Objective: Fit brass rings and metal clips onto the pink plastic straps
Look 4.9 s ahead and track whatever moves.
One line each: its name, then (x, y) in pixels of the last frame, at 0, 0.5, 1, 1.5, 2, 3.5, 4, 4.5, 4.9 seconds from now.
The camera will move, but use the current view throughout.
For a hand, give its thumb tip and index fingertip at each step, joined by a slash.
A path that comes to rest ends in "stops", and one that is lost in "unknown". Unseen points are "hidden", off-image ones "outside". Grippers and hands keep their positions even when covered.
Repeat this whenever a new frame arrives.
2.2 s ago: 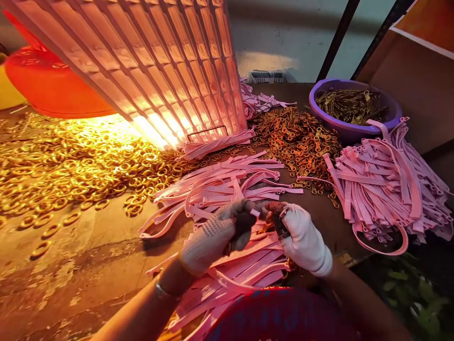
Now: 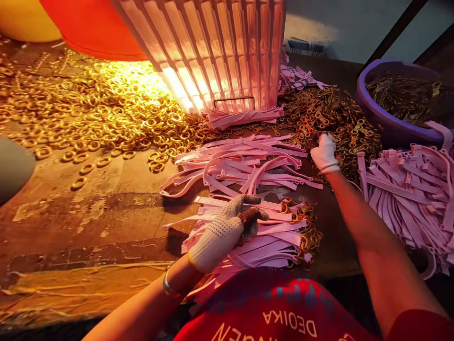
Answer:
pink plastic strap: hidden hidden hidden (246, 139) (236, 120) (255, 257) hidden hidden hidden
brass ring: (250, 218) (261, 212) (274, 212) (300, 207) (307, 206) (283, 221) hidden hidden hidden
brass ring: hidden hidden hidden hidden hidden hidden hidden (245, 216) (260, 202)
metal clip: hidden (274, 212) (280, 209) (310, 207) (319, 209) (289, 218) hidden hidden hidden
left hand: (261, 208)/(260, 201) (262, 232)/(274, 207) (273, 208)/(271, 197) (240, 137)/(244, 136) (209, 110)/(201, 79) (258, 231)/(269, 232) unknown
right hand: (314, 144)/(313, 141) (274, 225)/(259, 204) (275, 222)/(277, 222) (311, 221)/(299, 210) (323, 231)/(314, 207) (286, 229)/(286, 230) (317, 178)/(316, 177) (318, 161)/(315, 158) (272, 215)/(260, 197)

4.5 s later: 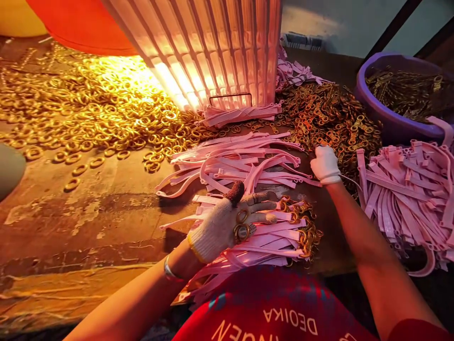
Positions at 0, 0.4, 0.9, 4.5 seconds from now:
brass ring: (243, 216) (257, 202) (271, 213) hidden
metal clip: hidden (272, 203) (282, 211) hidden
left hand: (245, 181)/(271, 196) (260, 174)/(288, 197) (267, 216)/(269, 209) (252, 207)/(264, 222)
right hand: (316, 159)/(313, 156) (271, 215)/(257, 196) (280, 221)/(272, 202) unknown

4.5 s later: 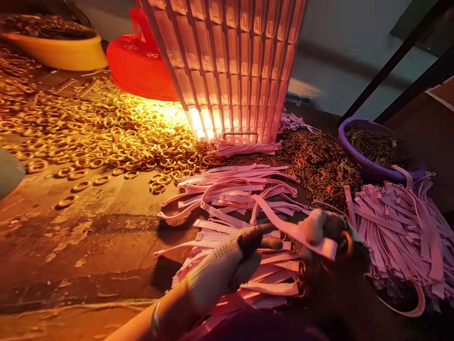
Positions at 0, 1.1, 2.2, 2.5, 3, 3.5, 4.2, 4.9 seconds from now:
pink plastic strap: hidden (266, 276) (249, 291) (258, 248) hidden hidden hidden hidden
brass ring: hidden (273, 232) (278, 245) (294, 245) hidden hidden hidden hidden
brass ring: hidden hidden hidden hidden (254, 225) (278, 238) (299, 244) (280, 249)
metal clip: hidden hidden hidden hidden hidden (308, 196) (307, 244) (288, 255)
left hand: (261, 233)/(270, 249) (268, 233)/(259, 248) (267, 254)/(271, 260) (235, 250)/(242, 246) (255, 212)/(266, 217) (271, 229)/(270, 217) (290, 261)/(293, 249) (286, 255)/(286, 243)

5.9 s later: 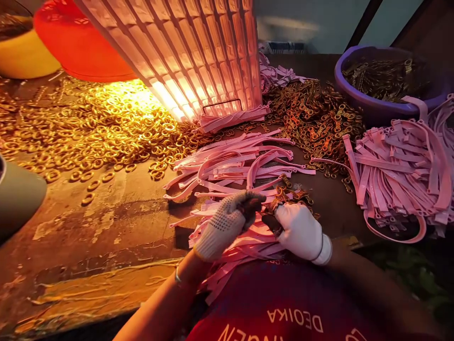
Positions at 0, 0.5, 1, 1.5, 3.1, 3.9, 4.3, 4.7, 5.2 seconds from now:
pink plastic strap: hidden (257, 167) (234, 185) (234, 191) (256, 241) hidden hidden hidden hidden
brass ring: (274, 208) (290, 197) (311, 204) (309, 203) (273, 213) hidden hidden hidden hidden
brass ring: hidden hidden hidden hidden hidden (258, 198) (259, 199) (269, 209) (289, 210)
metal clip: (279, 206) (301, 197) (324, 203) (321, 201) hidden hidden hidden hidden hidden
metal clip: hidden hidden hidden hidden hidden hidden hidden (289, 214) (308, 208)
left hand: (256, 197)/(257, 198) (251, 186)/(248, 188) (208, 189)/(211, 188) (211, 190)/(219, 185) (264, 217)/(268, 222) (253, 178)/(269, 186) (264, 197)/(264, 193) (279, 206)/(284, 215) (275, 226)/(283, 206)
right hand: (274, 217)/(275, 217) (291, 208)/(288, 209) (316, 212)/(310, 206) (318, 212)/(310, 208) (284, 218)/(283, 216) unknown

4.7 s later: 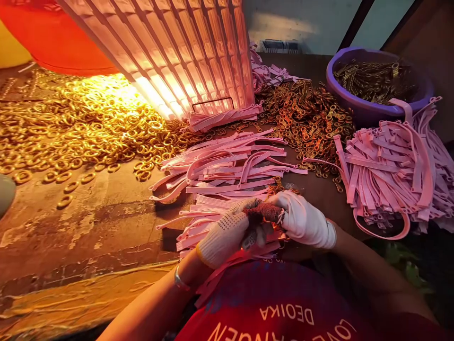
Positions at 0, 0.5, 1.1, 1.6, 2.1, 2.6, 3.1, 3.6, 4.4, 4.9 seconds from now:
pink plastic strap: (278, 170) (278, 170) (278, 170) (278, 170) (278, 170) (278, 170) (271, 172) (275, 178) (247, 242) (250, 247)
brass ring: (259, 210) (278, 211) (275, 208) (274, 215) (272, 209) (284, 208) (316, 200) (300, 184) (272, 212) (273, 215)
metal clip: (279, 216) (296, 209) (289, 203) (283, 215) (277, 210) (291, 206) (324, 203) (309, 189) (279, 211) hidden
left hand: (268, 208)/(274, 216) (265, 227)/(272, 207) (274, 208)/(266, 195) (274, 219)/(268, 193) (272, 217)/(270, 202) (296, 202)/(290, 192) (301, 180)/(308, 180) (304, 183)/(298, 187) (266, 223)/(262, 233) (267, 229)/(269, 236)
right hand: (264, 211)/(260, 222) (281, 227)/(278, 219) (281, 215)/(280, 199) (277, 232)/(266, 219) (278, 231)/(275, 220) (283, 221)/(286, 216) (318, 203)/(312, 206) (307, 206)/(299, 196) (282, 224)/(276, 222) (280, 233)/(274, 228)

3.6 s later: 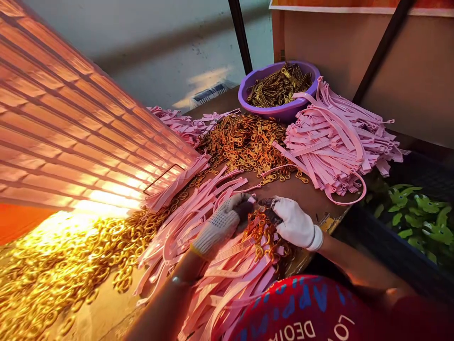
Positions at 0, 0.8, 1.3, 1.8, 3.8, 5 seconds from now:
pink plastic strap: (238, 210) (238, 288) (243, 290) (228, 261) hidden hidden
brass ring: (260, 203) (244, 246) (248, 247) hidden hidden hidden
metal clip: (270, 202) (251, 240) hidden hidden hidden hidden
left hand: (256, 203)/(256, 208) (242, 261)/(245, 272) (244, 266)/(251, 270) (207, 285)/(209, 271) (249, 248)/(245, 237) (215, 231)/(219, 248)
right hand: (275, 218)/(265, 214) (258, 251)/(254, 251) (262, 259)/(257, 257) (270, 218)/(269, 214) (265, 253)/(256, 243) (249, 235)/(242, 238)

